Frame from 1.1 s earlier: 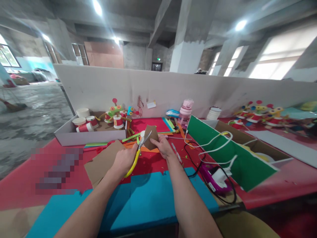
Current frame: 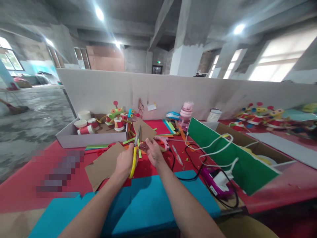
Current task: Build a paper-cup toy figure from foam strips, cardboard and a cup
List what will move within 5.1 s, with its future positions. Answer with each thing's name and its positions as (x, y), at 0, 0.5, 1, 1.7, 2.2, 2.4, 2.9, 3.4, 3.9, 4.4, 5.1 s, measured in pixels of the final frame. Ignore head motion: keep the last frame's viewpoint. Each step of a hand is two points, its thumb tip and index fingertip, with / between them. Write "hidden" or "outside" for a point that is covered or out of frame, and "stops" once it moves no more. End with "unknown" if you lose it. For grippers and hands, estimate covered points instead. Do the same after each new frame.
brown cardboard piece: (145, 131) (150, 135) (149, 136) (150, 136) (152, 136) (152, 136) (153, 137) (155, 138) stops
right hand: (148, 138)/(147, 138) (148, 139)/(148, 136) (147, 140)/(147, 137) (147, 140)/(148, 137) (150, 140)/(150, 137) stops

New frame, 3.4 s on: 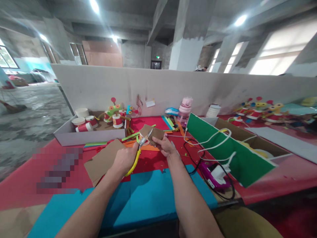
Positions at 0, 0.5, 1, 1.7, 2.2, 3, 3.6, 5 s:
left hand: (135, 151)/(135, 149) (135, 151)/(135, 149) (138, 151)/(135, 148) (138, 151)/(136, 148) (139, 152)/(136, 149) (136, 151)/(135, 148) (136, 152)/(136, 147) (143, 154)/(140, 151)

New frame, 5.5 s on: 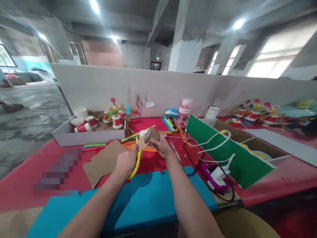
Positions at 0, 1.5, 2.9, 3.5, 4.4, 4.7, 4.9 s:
yellow and red handled scissors: (139, 151) (138, 150) (135, 151) (136, 151) (131, 143) (136, 148) (138, 149)
left hand: (139, 153)/(136, 150) (137, 152)/(134, 149) (136, 152)/(134, 151) (132, 154)/(133, 149) (131, 149)/(130, 143) (137, 152)/(135, 145) (139, 151)/(137, 145)
right hand: (149, 139)/(149, 138) (153, 138)/(153, 138) (148, 140)/(148, 140) (149, 141)/(148, 140) (151, 136)/(152, 130) (151, 135)/(153, 131) (150, 135)/(151, 132)

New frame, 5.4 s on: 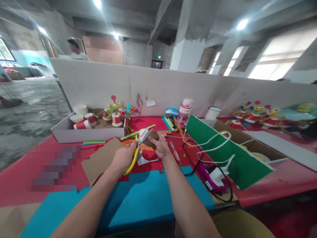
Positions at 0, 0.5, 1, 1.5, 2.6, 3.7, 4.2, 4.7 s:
left hand: (139, 150)/(137, 146) (137, 151)/(136, 146) (137, 151)/(136, 148) (135, 154)/(136, 151) (135, 152)/(135, 151) (135, 153)/(135, 151) (133, 154)/(133, 153) (133, 154)/(134, 152)

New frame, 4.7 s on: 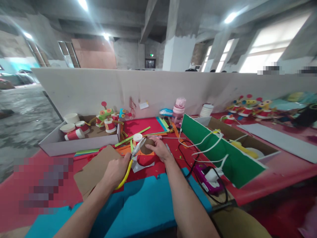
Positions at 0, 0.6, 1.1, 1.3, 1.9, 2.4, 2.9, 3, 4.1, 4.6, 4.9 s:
yellow and red handled scissors: (131, 157) (132, 157) (132, 158) (132, 158) (131, 159) (116, 148) (112, 149) (110, 149) (126, 159) stops
brown cardboard piece: (147, 146) (146, 147) (146, 147) (147, 147) (147, 146) (144, 147) (130, 153) (128, 152) (145, 148) stops
left hand: (127, 162)/(128, 160) (128, 161)/(128, 159) (127, 162)/(128, 160) (126, 163)/(128, 161) (127, 163)/(127, 161) (125, 152)/(124, 146) (126, 154)/(122, 146) (125, 153)/(120, 145) (131, 160)/(130, 156) (128, 162)/(129, 158) (130, 162)/(130, 160)
right hand: (145, 145)/(145, 142) (143, 147)/(142, 143) (144, 147)/(143, 143) (145, 146)/(144, 142) (146, 146)/(145, 142) (144, 146)/(144, 138) (142, 141)/(140, 144) (138, 145)/(137, 146) (142, 144)/(141, 142) stops

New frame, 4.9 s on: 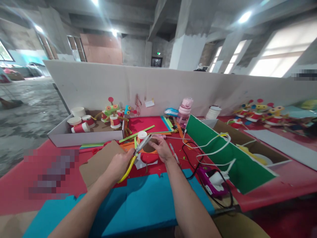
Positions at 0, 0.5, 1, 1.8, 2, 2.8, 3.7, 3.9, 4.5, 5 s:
yellow and red handled scissors: (135, 154) (126, 159) (119, 165) (120, 171) stops
brown cardboard piece: (149, 145) (159, 151) (153, 147) (158, 150) (156, 150) (156, 149) (159, 148) (161, 147) (155, 151) (148, 151)
curved cardboard offcut: (141, 163) (141, 163) (141, 163) (144, 168) (149, 209) hidden hidden hidden hidden hidden
left hand: (135, 158)/(134, 156) (126, 159)/(127, 152) (117, 161)/(112, 160) (145, 169)/(145, 170) (143, 217)/(142, 218) (131, 153)/(132, 155) (155, 168)/(160, 171) (157, 168)/(158, 170) (140, 197)/(145, 202) (131, 158)/(138, 153)
right hand: (148, 142)/(147, 139) (159, 145)/(160, 145) (158, 143)/(156, 142) (163, 145)/(161, 143) (162, 145)/(160, 143) (161, 144)/(159, 143) (164, 143)/(162, 141) (166, 143)/(164, 141) (159, 146)/(156, 144) (151, 147)/(151, 145)

